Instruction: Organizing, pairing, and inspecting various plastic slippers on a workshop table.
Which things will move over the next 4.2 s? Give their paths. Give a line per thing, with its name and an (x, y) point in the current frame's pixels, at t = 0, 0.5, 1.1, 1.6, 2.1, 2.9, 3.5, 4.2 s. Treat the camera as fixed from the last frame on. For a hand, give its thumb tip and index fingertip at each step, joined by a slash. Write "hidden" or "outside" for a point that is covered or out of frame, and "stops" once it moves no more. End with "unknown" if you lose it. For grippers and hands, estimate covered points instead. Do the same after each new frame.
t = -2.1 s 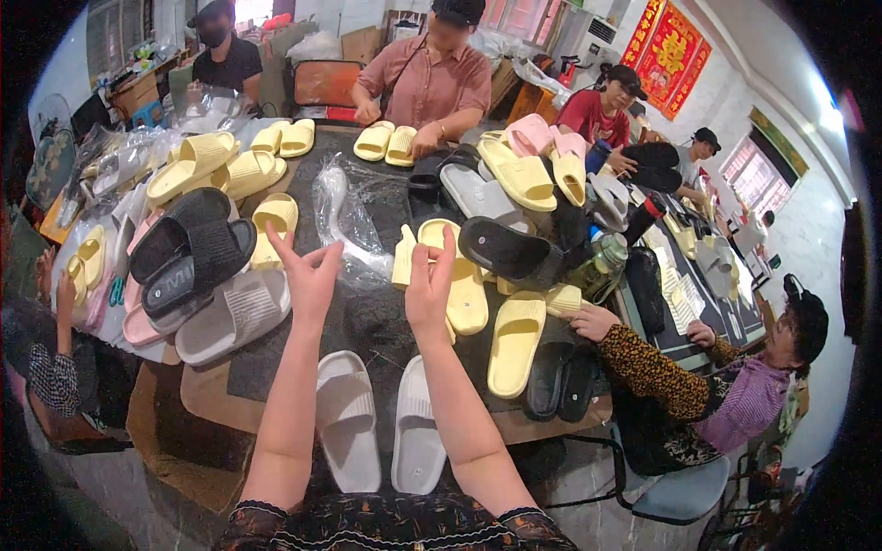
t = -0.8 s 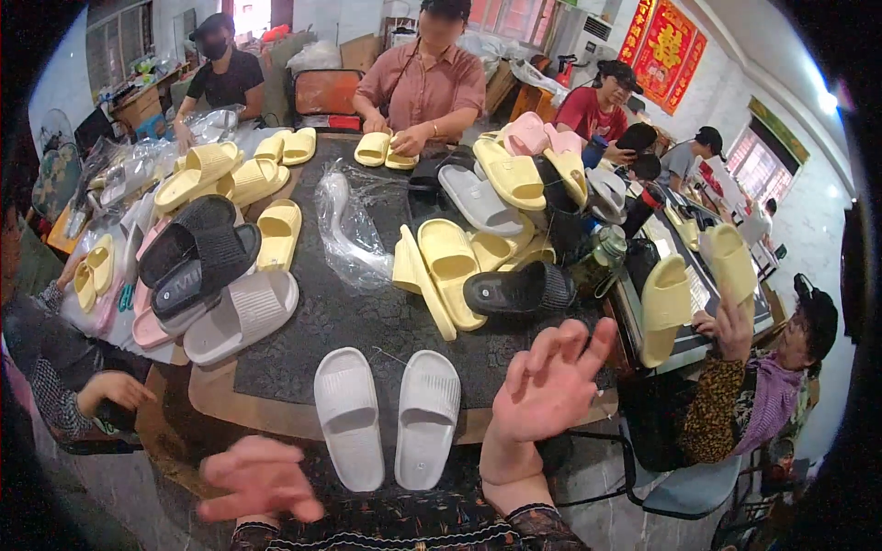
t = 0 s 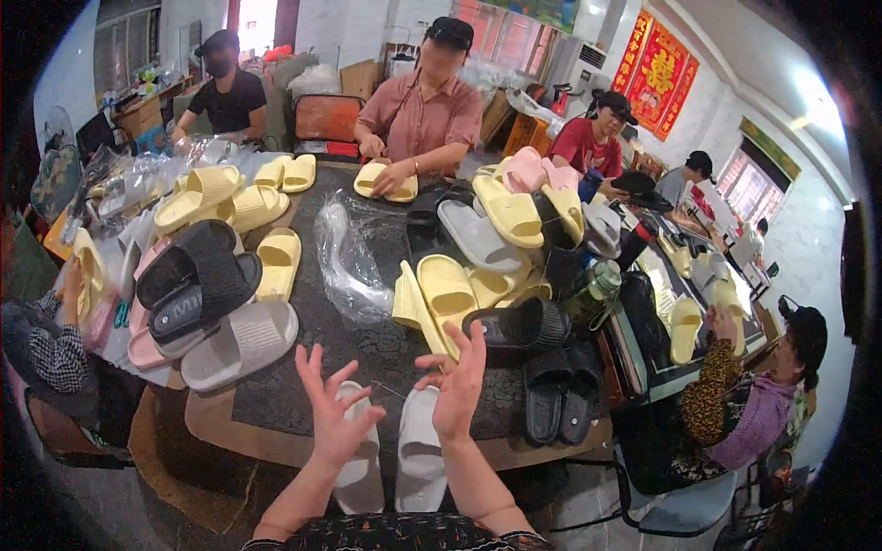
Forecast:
left hand: (381, 407)/(299, 345) (278, 394)/(203, 366) (365, 427)/(363, 410) (339, 404)/(302, 345) (319, 319)/(332, 319) (310, 387)/(327, 389) (374, 385)/(365, 359) (382, 401)/(373, 394)
right hand: (465, 355)/(476, 320) (353, 336)/(353, 300) (417, 407)/(415, 396) (471, 370)/(447, 362) (440, 314)/(430, 321) (442, 385)/(435, 392) (443, 356)/(440, 361) (409, 397)/(414, 393)

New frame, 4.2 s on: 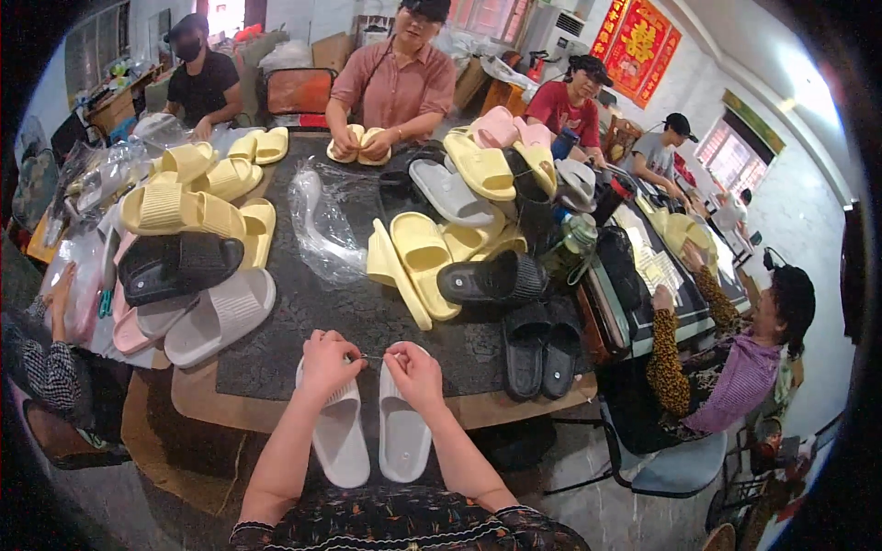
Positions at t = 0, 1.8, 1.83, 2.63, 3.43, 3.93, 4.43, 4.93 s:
thin plastic tag fastener: (373, 358) (360, 330) (360, 337) (371, 343) (363, 333) stops
left hand: (362, 365)/(353, 358) (361, 335)/(361, 334) stops
right hand: (389, 357)/(393, 354) (366, 325)/(367, 324) (367, 342)/(369, 341) (498, 265)/(472, 241) (366, 334)/(366, 338) (370, 292)/(366, 298) (370, 336)/(372, 336) (374, 333)/(375, 334)

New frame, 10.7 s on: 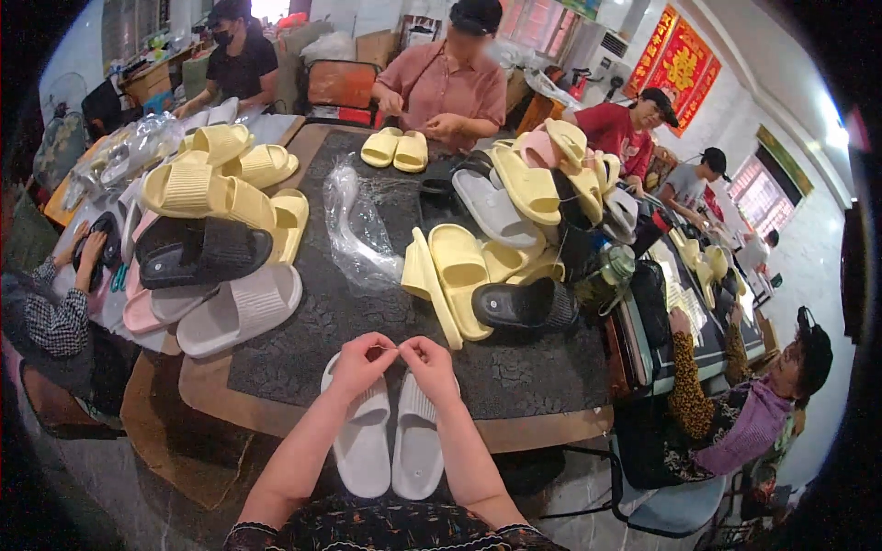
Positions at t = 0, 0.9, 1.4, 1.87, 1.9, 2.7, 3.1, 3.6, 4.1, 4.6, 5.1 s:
pair of light gray slippers: (390, 433) (398, 437) (442, 426) (579, 374) (578, 371) (695, 339) stops
black slipper with size sticker: (205, 255) (205, 255) (205, 255) (205, 255) (205, 255) (205, 255) (234, 264) (233, 228) (360, 333) (424, 423) (430, 418)
black ribbed slipper: (172, 234) (172, 234) (172, 234) (172, 234) (172, 234) (172, 234) (182, 268) (210, 227) (286, 354) (346, 367) (375, 399)
left hand: (394, 352)/(391, 350) (381, 336)/(380, 339) (354, 359)/(354, 351) (339, 374)/(337, 369) (338, 374)/(335, 369) (217, 281)/(198, 256) (241, 298)/(218, 284) (234, 280)/(213, 275) (357, 399)/(318, 388) (383, 412)/(379, 393) (358, 394)/(348, 361)
right hand: (405, 347)/(404, 347) (402, 449)/(426, 442) (451, 428)/(462, 426) (592, 368)/(598, 370) (591, 365)/(598, 365) (486, 397)/(488, 389) (460, 400)/(461, 396) (452, 405)/(453, 399) (435, 421)/(443, 401) (451, 408)/(472, 380) (458, 398)/(471, 377)

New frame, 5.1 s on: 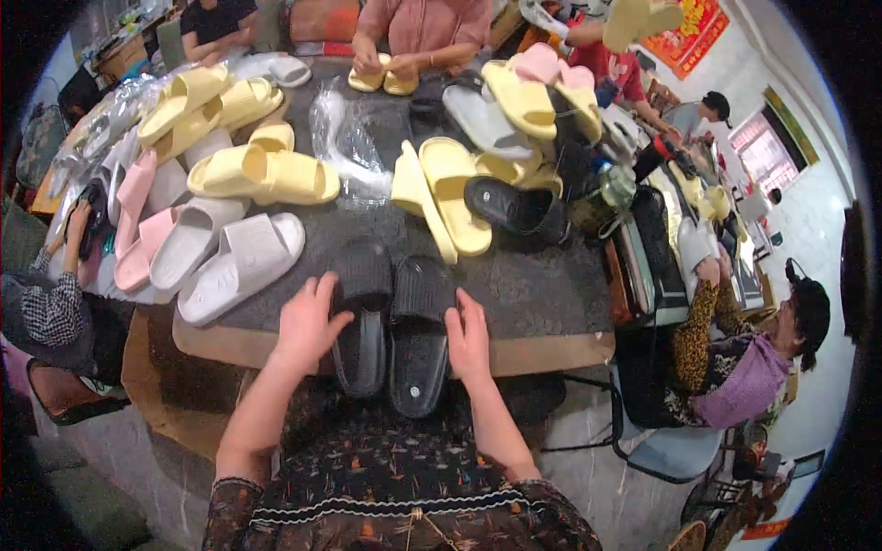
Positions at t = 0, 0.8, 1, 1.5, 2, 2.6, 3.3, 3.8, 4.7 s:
black slipper with size sticker: (420, 335) (411, 347) (414, 347) (413, 357) stops
black ribbed slipper: (361, 317) (343, 363) (348, 362) (356, 370) stops
left hand: (345, 316)/(333, 282) (376, 306)/(363, 282) (376, 289)/(360, 286) (369, 284)/(360, 285) (374, 292)/(367, 287) (368, 288)/(361, 284) (371, 292)/(365, 289) (372, 288)/(365, 285) (373, 291)/(371, 276)
right hand: (449, 313)/(461, 291) (427, 322)/(446, 296) (430, 323)/(446, 302) (476, 276)/(496, 260) (398, 298)/(397, 294) (401, 260)/(405, 255) (479, 272)/(484, 281) (405, 308)/(412, 313) (323, 288)/(323, 247)

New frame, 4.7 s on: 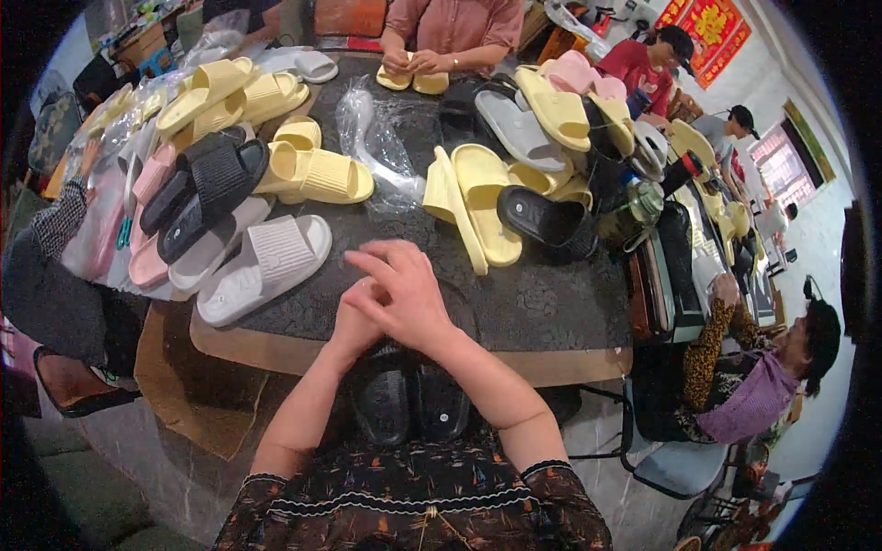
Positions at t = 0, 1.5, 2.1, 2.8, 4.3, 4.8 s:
left hand: (402, 299)/(401, 284) (407, 310)/(405, 302) (404, 307)/(414, 300) (408, 306)/(412, 299) (404, 302)/(406, 295) (397, 301)/(397, 300)
right hand: (354, 298)/(355, 256) (414, 304)/(414, 292) (415, 207)/(437, 171) (411, 210)/(419, 192) (421, 207)/(429, 205) (418, 308)/(421, 301)

